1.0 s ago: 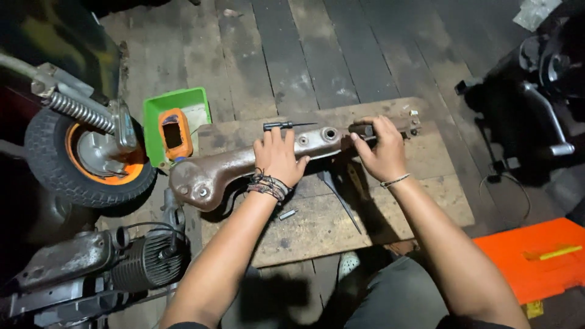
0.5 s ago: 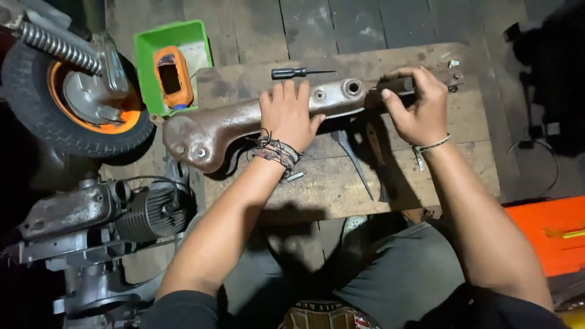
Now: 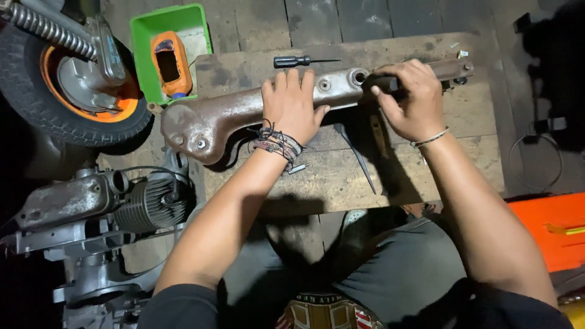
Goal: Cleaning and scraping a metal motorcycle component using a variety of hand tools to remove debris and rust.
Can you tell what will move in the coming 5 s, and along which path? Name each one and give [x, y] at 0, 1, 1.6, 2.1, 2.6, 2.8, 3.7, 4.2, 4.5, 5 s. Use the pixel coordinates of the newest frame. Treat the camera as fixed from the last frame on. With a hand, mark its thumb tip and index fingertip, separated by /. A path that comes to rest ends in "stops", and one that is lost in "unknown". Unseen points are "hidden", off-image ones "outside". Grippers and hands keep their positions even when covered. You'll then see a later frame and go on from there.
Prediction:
right hand: [375, 87]/[377, 75] [378, 84]/[382, 70] [373, 83]/[377, 72] [373, 80]/[379, 70] [372, 79]/[378, 68] [370, 80]/[377, 70] [374, 77]/[380, 66] stops

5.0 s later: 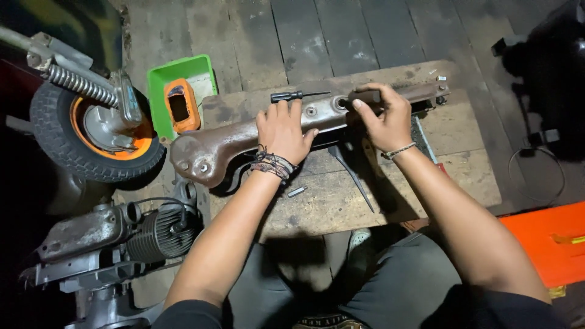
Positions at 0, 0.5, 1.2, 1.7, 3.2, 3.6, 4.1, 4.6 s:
dark rectangular sanding block: [366, 98] [366, 96] [361, 101] [359, 100] [359, 104] [359, 111] [361, 105] [352, 111]
right hand: [357, 102]/[361, 90] [357, 100]/[361, 88] [353, 105]/[357, 92] [352, 106]/[357, 93] [351, 107]/[353, 97] [354, 115]/[353, 105] [355, 110]/[356, 100] [352, 114]/[354, 106]

